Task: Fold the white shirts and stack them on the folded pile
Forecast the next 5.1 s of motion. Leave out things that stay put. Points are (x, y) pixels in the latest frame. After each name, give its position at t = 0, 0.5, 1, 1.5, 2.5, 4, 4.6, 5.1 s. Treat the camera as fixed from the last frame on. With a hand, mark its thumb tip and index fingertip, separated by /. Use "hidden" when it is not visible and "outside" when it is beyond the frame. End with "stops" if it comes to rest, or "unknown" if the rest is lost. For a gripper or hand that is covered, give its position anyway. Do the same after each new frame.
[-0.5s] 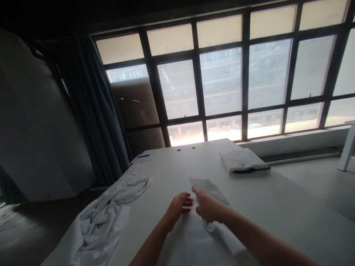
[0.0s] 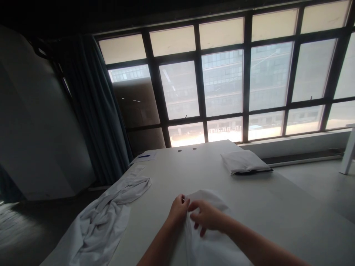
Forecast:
white folded shirt: (214, 235) (211, 233) (210, 235) (210, 235) (213, 236) (192, 214) stops
left hand: (190, 198)/(187, 200) (190, 204)/(188, 205) (188, 200)/(188, 205) (187, 201)/(187, 204) (211, 223)/(210, 206) (184, 244)/(185, 250) (183, 244)/(182, 253) (175, 256)/(187, 253)
right hand: (192, 214)/(188, 210) (215, 195)/(221, 203) (220, 198)/(222, 202) (221, 201)/(222, 202) (210, 212)/(205, 200) (229, 227)/(220, 224) (231, 227)/(222, 228) (222, 223)/(226, 228)

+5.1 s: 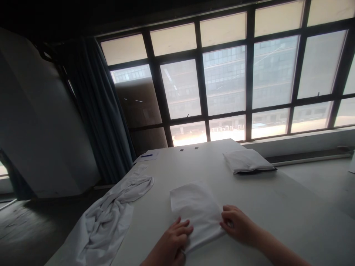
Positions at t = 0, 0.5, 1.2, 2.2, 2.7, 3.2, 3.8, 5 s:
white folded shirt: (197, 214) (197, 216) (200, 219) (211, 232) (214, 234) (215, 236) (217, 236) (210, 228)
left hand: (178, 256)/(189, 253) (180, 253)/(195, 229) (187, 255)/(197, 237) (206, 224)/(204, 225) (190, 207)/(189, 211) (189, 207)/(190, 210) (231, 258)/(221, 219) (197, 213)/(201, 204)
right hand: (224, 223)/(228, 229) (227, 230)/(208, 215) (211, 245)/(202, 217) (217, 242)/(217, 238) outside outside/(187, 264) (218, 215)/(213, 202) (213, 265)/(198, 244)

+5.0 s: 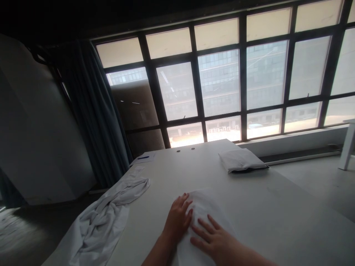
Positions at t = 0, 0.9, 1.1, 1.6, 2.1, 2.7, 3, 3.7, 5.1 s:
white folded shirt: (202, 225) (203, 204) (204, 202) (204, 196) (208, 214) (210, 224) (215, 224) (208, 229) (199, 206)
left hand: (191, 211)/(194, 203) (207, 239)/(204, 225) (210, 241)/(211, 221) (182, 204)/(188, 200) (176, 189)/(178, 187) (209, 235)/(204, 208) (203, 226)/(194, 203) (201, 222)/(196, 202) (209, 234)/(200, 205)
right hand: (205, 260)/(191, 241) (221, 238)/(210, 209) (217, 229)/(209, 226) (222, 197)/(219, 194) (221, 190)/(215, 191) (211, 223)/(208, 204) (207, 235)/(205, 212) (213, 212)/(212, 197) (213, 234)/(208, 220)

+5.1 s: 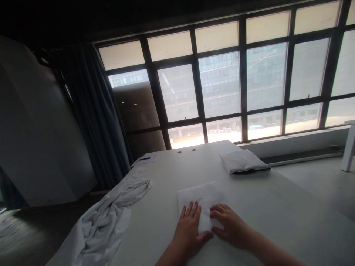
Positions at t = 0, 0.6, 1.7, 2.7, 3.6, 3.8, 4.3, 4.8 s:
white folded shirt: (202, 207) (195, 200) (198, 201) (201, 200) (206, 198) (206, 197) (235, 197) (217, 208)
left hand: (212, 235)/(202, 206) (201, 217)/(193, 201) (206, 226)/(210, 224) (198, 224)/(204, 223) (204, 220)/(208, 213) (204, 222)/(205, 213) (216, 237)/(201, 204) (199, 219)/(203, 218)
right hand: (216, 235)/(210, 221) (222, 209)/(219, 198) (214, 217)/(210, 220) (216, 216)/(214, 218) (222, 211)/(212, 202) (221, 205)/(215, 206) (234, 184)/(235, 188) (235, 198)/(233, 194)

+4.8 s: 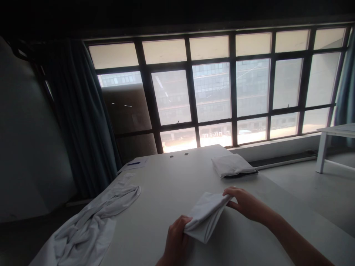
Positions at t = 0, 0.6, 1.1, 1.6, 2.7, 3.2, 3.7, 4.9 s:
white folded shirt: (208, 214) (208, 213) (245, 204) (234, 142) (233, 163) stops
white crumpled long-sleeved shirt: (88, 228) (88, 228) (88, 228) (88, 228) (88, 228) (88, 228) (90, 233) (181, 225)
left hand: (190, 227)/(194, 225) (188, 224)/(190, 228) (187, 220)/(191, 223) (191, 219)/(193, 220) (193, 228)/(197, 224) (157, 205)/(157, 199) (122, 219)/(122, 219) (174, 228)/(168, 209)
right hand: (226, 203)/(224, 199) (216, 213)/(207, 206) (243, 189)/(242, 192) (235, 148)/(234, 145) (212, 199)/(212, 189) (200, 221)/(198, 208) (200, 221)/(197, 209) (203, 239)/(209, 241)

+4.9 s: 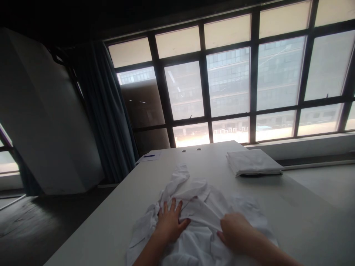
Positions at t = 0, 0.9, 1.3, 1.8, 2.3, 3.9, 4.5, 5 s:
white crumpled long-sleeved shirt: (197, 222) (215, 231) (221, 231) (222, 227) (213, 227) (210, 233) stops
left hand: (188, 221)/(181, 202) (182, 207)/(175, 195) (180, 207)/(181, 203) (174, 203)/(173, 199) (190, 215)/(193, 205) (194, 213)/(194, 216) (194, 216)/(194, 205) (192, 215)/(191, 207)
right hand: (218, 237)/(225, 240) (238, 195)/(239, 191) (259, 197)/(261, 198) (261, 184)/(262, 182) (228, 207)/(226, 197) unknown

